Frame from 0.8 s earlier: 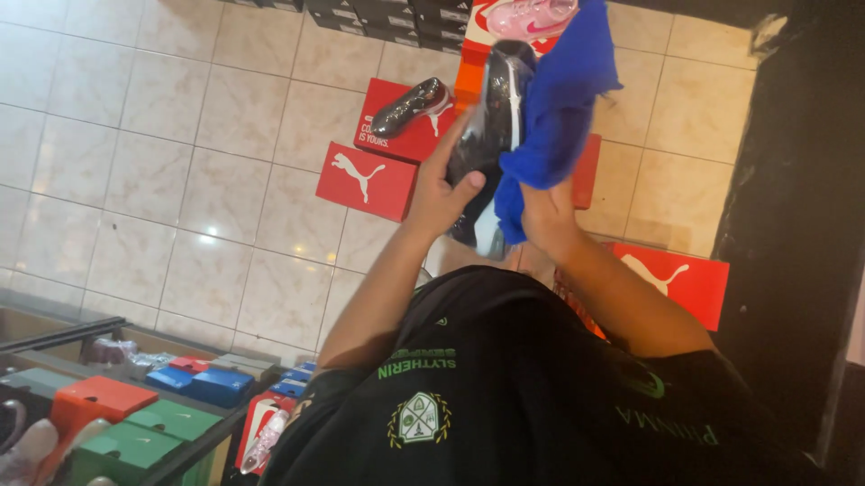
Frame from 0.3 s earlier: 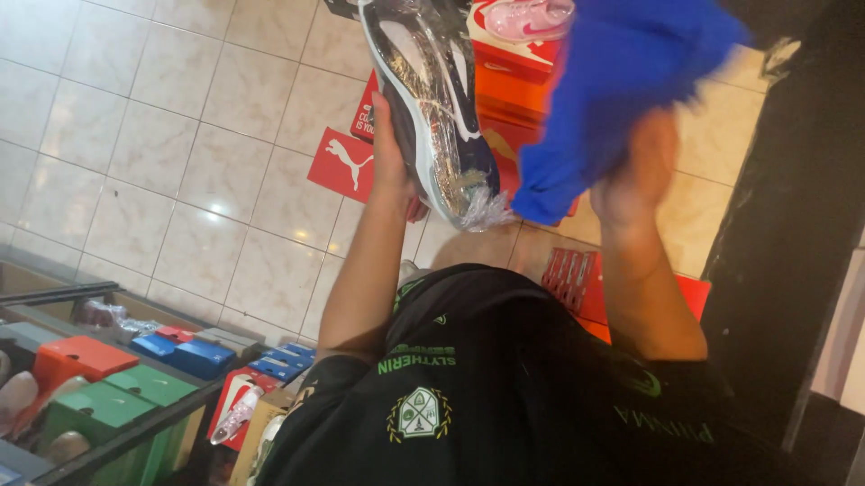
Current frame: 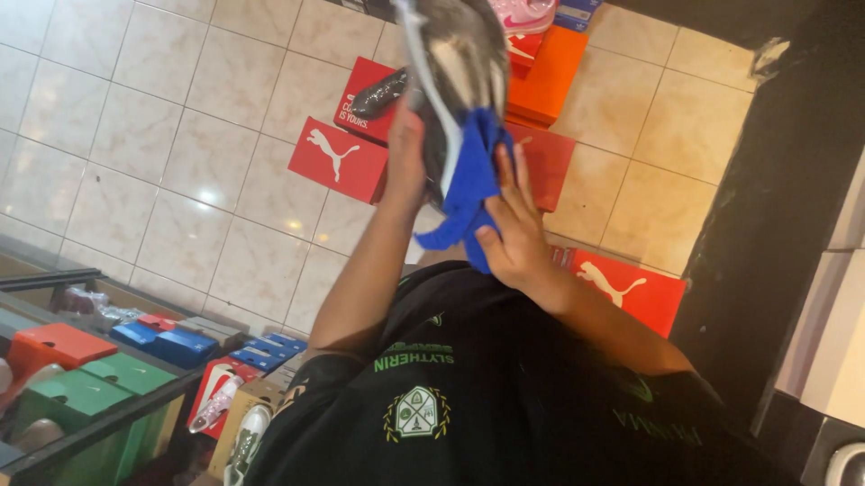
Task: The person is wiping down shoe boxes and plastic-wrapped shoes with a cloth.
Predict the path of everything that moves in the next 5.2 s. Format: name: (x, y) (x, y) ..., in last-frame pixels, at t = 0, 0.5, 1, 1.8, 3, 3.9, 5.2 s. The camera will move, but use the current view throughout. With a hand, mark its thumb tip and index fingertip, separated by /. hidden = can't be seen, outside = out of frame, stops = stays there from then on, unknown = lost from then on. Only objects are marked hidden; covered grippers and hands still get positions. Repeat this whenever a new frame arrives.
plastic-wrapped black sneaker with white sole: (453, 101) (488, 190) (602, 253) (774, 425) (754, 394) (674, 376) (674, 376)
blue cloth: (469, 189) (493, 116) (614, 202) (668, 416) (657, 431) (657, 385) (451, 259)
left hand: (409, 112)/(422, 72) (468, 190)/(476, 139) (534, 285)/(593, 229) (742, 440)/(755, 360) (691, 345)/(696, 332) (597, 349)/(599, 345) (342, 249)/(330, 237)
right hand: (481, 225)/(486, 189) (530, 126)/(525, 69) (666, 210)/(601, 200) (644, 410)/(672, 401) (653, 425)/(660, 414) (664, 389)/(666, 382) (458, 258)/(463, 241)

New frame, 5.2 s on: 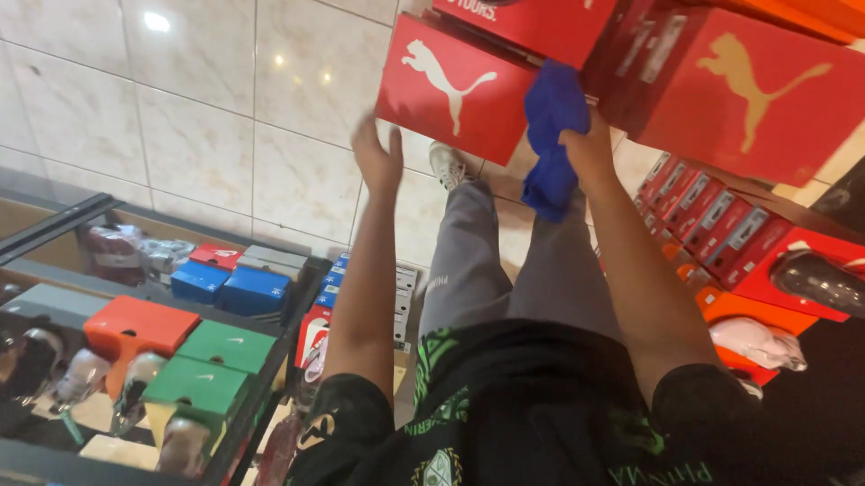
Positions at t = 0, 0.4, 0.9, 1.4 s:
blue cloth: (554, 135) (519, 156) (754, 196) outside
red Puma shoe box with white logo: (453, 89) (451, 99) (661, 124) (789, 100)
left hand: (397, 128)/(378, 111) (397, 79)/(385, 75) (582, 104)/(527, 96) (733, 81)/(671, 55)
right hand: (565, 135)/(573, 105) (524, 158)/(525, 131) (747, 207)/(769, 173) outside

